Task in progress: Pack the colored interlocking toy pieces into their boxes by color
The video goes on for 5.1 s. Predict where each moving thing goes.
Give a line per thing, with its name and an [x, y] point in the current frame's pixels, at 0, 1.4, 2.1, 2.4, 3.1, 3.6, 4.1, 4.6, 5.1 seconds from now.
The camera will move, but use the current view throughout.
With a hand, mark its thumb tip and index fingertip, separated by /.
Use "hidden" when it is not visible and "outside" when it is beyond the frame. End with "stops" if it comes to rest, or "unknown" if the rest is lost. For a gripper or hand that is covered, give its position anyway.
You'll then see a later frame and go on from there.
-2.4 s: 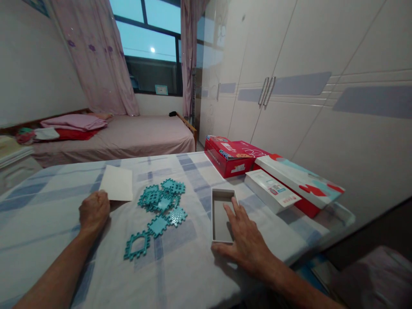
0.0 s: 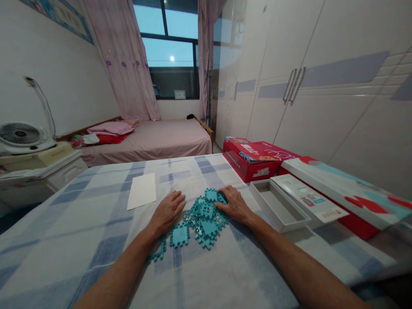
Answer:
bunch of teal interlocking pieces: [213, 197] [273, 204] [273, 204] [273, 204] [273, 204] hidden hidden hidden hidden
bunch of teal interlocking pieces: [203, 209] [203, 209] [201, 206] [205, 208] [216, 196] [279, 197] [277, 214] stops
bunch of teal interlocking pieces: [209, 225] [209, 225] [209, 225] [209, 225] [209, 225] [209, 225] [209, 225] [206, 231] [195, 223]
right hand: [216, 203]/[217, 192] [278, 190]/[277, 182] [197, 210]/[199, 192] [203, 206]/[204, 196] [213, 202]/[214, 193] [275, 197]/[275, 186] [276, 208]/[271, 205] [205, 244]/[211, 224] [197, 219]/[195, 218]

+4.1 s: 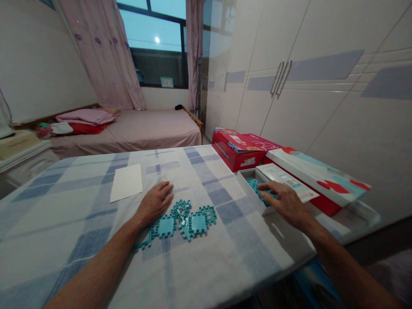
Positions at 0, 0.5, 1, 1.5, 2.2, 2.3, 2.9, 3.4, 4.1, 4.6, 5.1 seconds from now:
bunch of teal interlocking pieces: [196, 220] [195, 217] [184, 210] [187, 204] [261, 185] [261, 185] [259, 186] [255, 183] [252, 178] [253, 181] [255, 184]
right hand: [261, 193]/[256, 191] [194, 229]/[200, 211] [186, 207]/[185, 206] [185, 204]/[184, 198] [260, 169]/[260, 165] [262, 172]/[260, 168] [262, 183]/[258, 182] [251, 180]/[247, 178] [255, 176]/[250, 173] [255, 179]/[251, 176] [257, 180]/[253, 181]

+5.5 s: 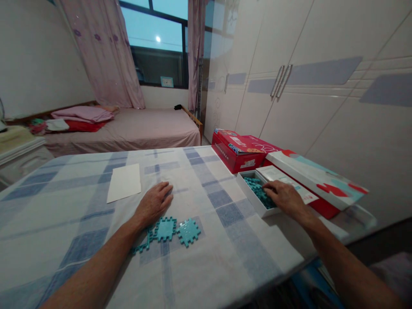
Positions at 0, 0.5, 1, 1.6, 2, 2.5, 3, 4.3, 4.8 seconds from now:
solid teal interlocking square: [189, 231] [189, 231] [189, 231] [189, 231] [189, 231] [189, 231] [207, 218] [170, 226] [142, 238]
solid teal interlocking square: [165, 228] [165, 228] [165, 228] [165, 228] [165, 228] [165, 228] [165, 228] [164, 229] [139, 239]
left hand: [172, 195]/[173, 187] [172, 195]/[173, 188] [172, 196]/[174, 188] [173, 195]/[174, 188] [172, 195]/[174, 188] [172, 195]/[175, 189] [172, 195]/[174, 188] [154, 177]/[162, 179] [147, 178]/[153, 178]
right hand: [266, 188]/[263, 188] [263, 182]/[258, 179] [257, 180]/[257, 180] [255, 179]/[255, 180] [250, 179]/[249, 180] [207, 217]/[204, 207] [214, 209]/[213, 206] [168, 240]/[166, 221] [142, 251]/[145, 230]

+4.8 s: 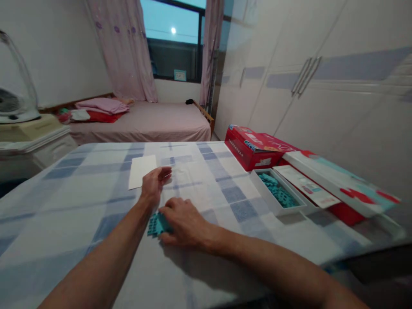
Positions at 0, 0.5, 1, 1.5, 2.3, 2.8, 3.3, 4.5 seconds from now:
white card lid: [142, 171] [142, 171] [142, 171] [142, 171] [142, 171] [145, 168] hidden [288, 186]
solid teal interlocking square: [162, 223] [236, 185] [288, 195] [286, 197] hidden hidden hidden hidden
solid teal interlocking square: [159, 224] [234, 186] hidden hidden hidden hidden hidden hidden
hollow teal interlocking square: [155, 227] [234, 188] hidden hidden hidden hidden hidden hidden
left hand: [165, 169]/[170, 169] [165, 170]/[170, 169] [168, 171]/[171, 171] [170, 171]/[173, 171] [164, 168]/[168, 166] [162, 176]/[147, 174] unknown
right hand: [162, 235]/[164, 216] [235, 194]/[233, 179] [285, 195]/[283, 186] [283, 193]/[277, 188] [277, 180]/[272, 182] [248, 192]/[244, 193] [236, 206]/[230, 199] [278, 196]/[280, 186]

